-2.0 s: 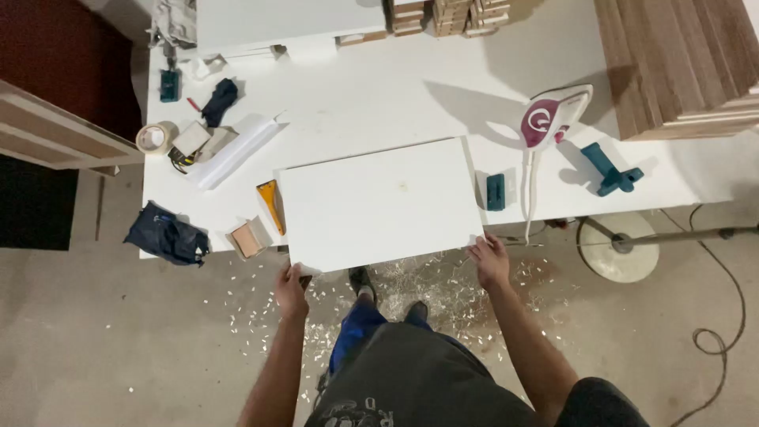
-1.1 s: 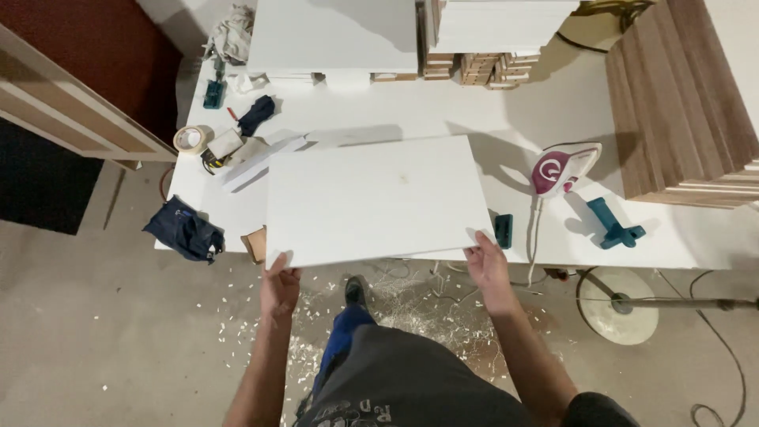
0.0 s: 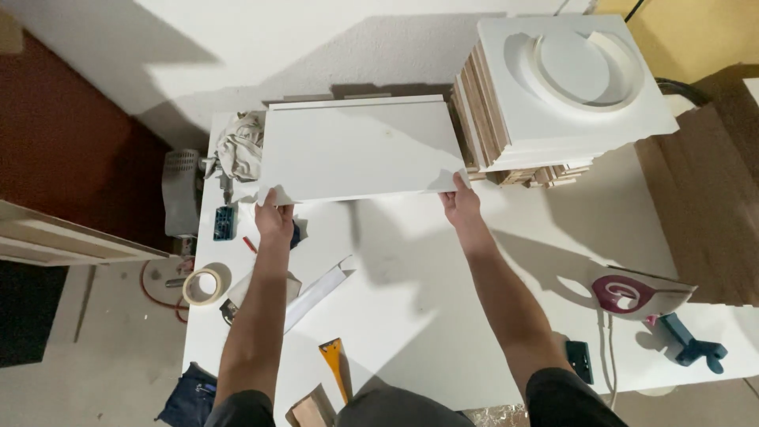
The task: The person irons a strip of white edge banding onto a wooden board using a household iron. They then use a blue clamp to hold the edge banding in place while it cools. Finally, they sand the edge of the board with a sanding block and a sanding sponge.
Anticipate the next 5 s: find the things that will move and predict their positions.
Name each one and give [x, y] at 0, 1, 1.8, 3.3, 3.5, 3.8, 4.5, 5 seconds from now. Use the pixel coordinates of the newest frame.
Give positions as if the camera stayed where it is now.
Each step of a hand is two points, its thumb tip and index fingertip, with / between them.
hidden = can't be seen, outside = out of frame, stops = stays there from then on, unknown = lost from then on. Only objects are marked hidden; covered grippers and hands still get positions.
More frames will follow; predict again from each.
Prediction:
white board with raw chipboard edges: [753, 95] [753, 95] [753, 95] outside outside [691, 233] [504, 354] [499, 326]
left hand: [270, 191]/[267, 195] [351, 221]/[351, 225] [561, 369]/[556, 363] outside outside/[733, 198] [579, 309]/[550, 270] [404, 383]/[331, 376] [389, 358]/[365, 330]
right hand: [456, 172]/[455, 177] [436, 226]/[425, 232] outside outside outside [679, 316]/[684, 297] [582, 334]/[608, 327] [594, 330]/[626, 326]

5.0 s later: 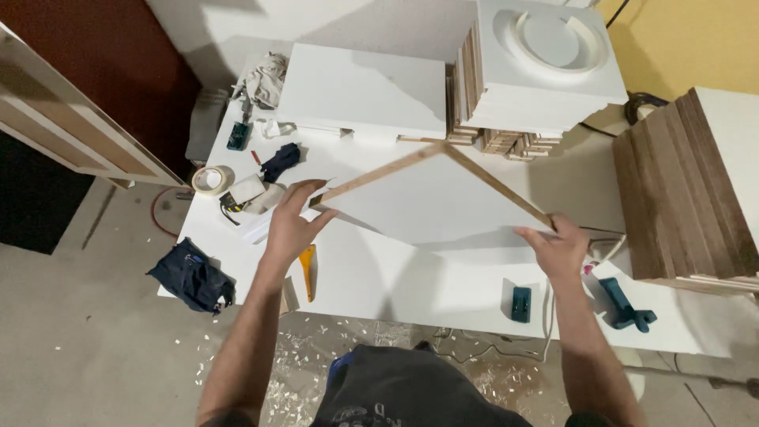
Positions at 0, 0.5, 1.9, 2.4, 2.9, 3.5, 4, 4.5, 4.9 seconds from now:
white board with raw chipboard edges: [433, 204] [427, 223] [433, 219] [441, 223] stops
white edge banding strip: hidden hidden hidden [563, 67] [652, 46] [471, 265] [455, 217] [443, 210] [445, 210]
left hand: [338, 213]/[323, 182] [348, 234]/[330, 223] [344, 232]/[322, 221] [349, 250]/[327, 241] [420, 281]/[414, 270] [408, 259]/[423, 259] [346, 219]/[347, 217] [333, 198]/[329, 193] [333, 198]/[326, 193]
right hand: [513, 228]/[541, 231] [448, 215]/[473, 206] [475, 188]/[476, 186] [569, 78]/[556, 62] [594, 43]/[584, 52] [520, 273]/[517, 265] [572, 233]/[570, 229] [558, 219]/[559, 215] [560, 217]/[561, 214]

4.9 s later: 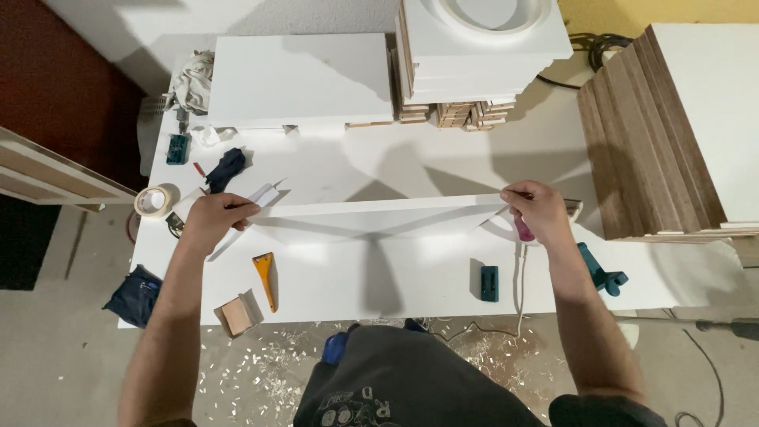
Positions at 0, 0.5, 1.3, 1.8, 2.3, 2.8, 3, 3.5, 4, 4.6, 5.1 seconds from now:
folded printed paper sheet: [255, 205] [255, 205] [255, 205] [235, 219] [217, 149] [390, 208] [406, 210] [445, 202] [470, 198] [475, 197] [451, 200]
purple and white household iron: [533, 223] [533, 223] [533, 223] [533, 223] [533, 223] [533, 223] [533, 223] [533, 223] [533, 223] [569, 202] [550, 192]
left hand: [256, 211]/[251, 206] [257, 207]/[251, 205] [248, 210]/[243, 208] [241, 242]/[249, 236] [191, 173]/[194, 171] [383, 180]/[384, 185] [393, 190]/[397, 181] [442, 204]/[448, 199] [461, 201]/[464, 199] stops
right hand: [504, 195]/[506, 191] [509, 195]/[506, 192] [509, 198]/[508, 196] [510, 194]/[508, 193] [514, 192]/[512, 190] [507, 191]/[506, 188] [503, 192]/[502, 188] [509, 189]/[511, 185] [536, 253]/[557, 248] [573, 207]/[602, 200] [536, 173]/[568, 177]

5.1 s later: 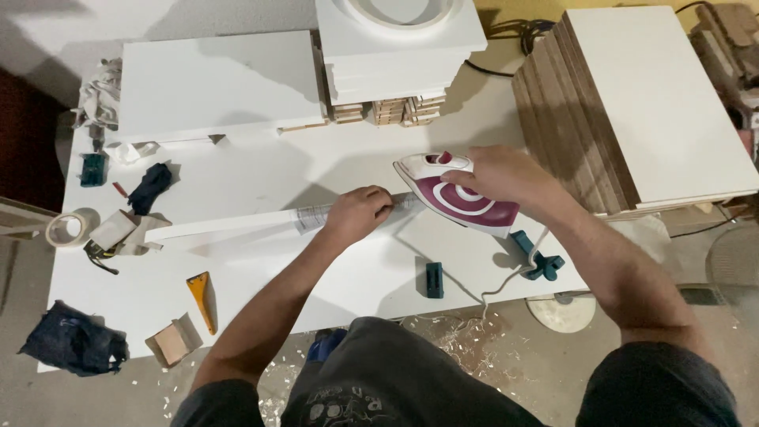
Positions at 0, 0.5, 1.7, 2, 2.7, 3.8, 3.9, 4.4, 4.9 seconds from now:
white edge banding strip: [287, 216] [272, 220] [272, 218] [276, 217] [266, 223] [281, 219] [280, 220] [269, 223] [270, 225]
folded printed paper sheet: [368, 210] [366, 210] [342, 217] stops
purple and white household iron: [460, 195] [439, 194] [397, 199] [449, 194] [369, 207] [462, 194] [458, 194] [379, 205] [358, 208]
left hand: [389, 207]/[388, 204] [348, 218]/[350, 215] [287, 223]/[284, 225] stops
right hand: [440, 179]/[476, 179] [422, 181]/[454, 174] [374, 188]/[408, 180] [427, 179]/[460, 177] [343, 195]/[379, 191] [443, 180]/[475, 182] [439, 181]/[470, 182] [353, 195]/[388, 188] [330, 195]/[365, 186]

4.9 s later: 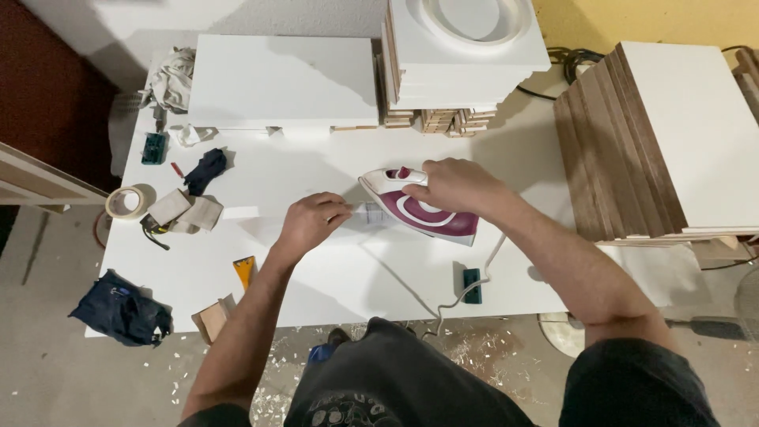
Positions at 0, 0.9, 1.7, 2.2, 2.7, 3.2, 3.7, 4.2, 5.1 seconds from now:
white edge banding strip: [355, 209] [142, 256] stops
folded printed paper sheet: [377, 215] [377, 215] [335, 217] [284, 217] [244, 220] [231, 227] [233, 225] [231, 235] [319, 219]
purple and white household iron: [422, 204] [488, 201] [378, 205] [323, 206] [288, 209] [250, 212] [260, 212] [243, 213] [378, 205]
left hand: [348, 213]/[346, 214] [351, 223]/[348, 221] [318, 224]/[316, 228] [277, 224]/[276, 228] [244, 228]/[238, 228] [241, 228]/[238, 225] [240, 226]/[238, 226] [249, 228]/[250, 229] [286, 227]/[286, 227]
right hand: [405, 188]/[433, 184] [474, 182]/[500, 181] [360, 190]/[392, 184] [300, 190]/[339, 183] [263, 193]/[303, 183] [223, 201]/[265, 188] [231, 198]/[273, 186] [214, 201]/[256, 190] [361, 191]/[393, 183]

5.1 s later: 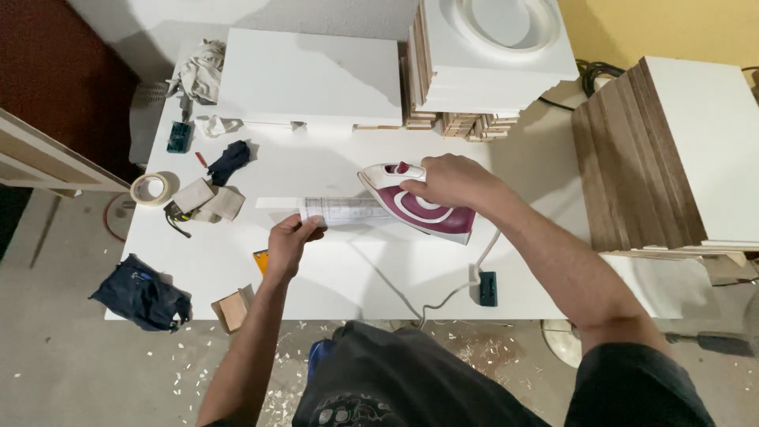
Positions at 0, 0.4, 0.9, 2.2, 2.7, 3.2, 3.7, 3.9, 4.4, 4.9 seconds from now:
folded printed paper sheet: [356, 212] [335, 214] [362, 217] [324, 214] [287, 214] [273, 224] [284, 213] [274, 221] [282, 219] [300, 220]
purple and white household iron: [419, 200] [381, 201] [406, 203] [353, 200] [306, 200] [272, 200] [304, 201] [280, 200] [291, 199] [318, 200]
left hand: [318, 220]/[318, 219] [318, 215]/[318, 217] [347, 216]/[347, 216] [314, 212]/[316, 215] [276, 212]/[277, 217] [269, 217]/[267, 219] [271, 215]/[270, 215] [270, 216]/[270, 216] [269, 217]/[267, 217] [294, 217]/[295, 220]
right hand: [405, 186]/[432, 181] [361, 190]/[390, 182] [393, 190]/[418, 184] [332, 188]/[365, 181] [282, 187]/[319, 178] [245, 187]/[279, 177] [279, 187]/[319, 179] [255, 190]/[289, 179] [263, 188]/[301, 178] [296, 191]/[330, 180]

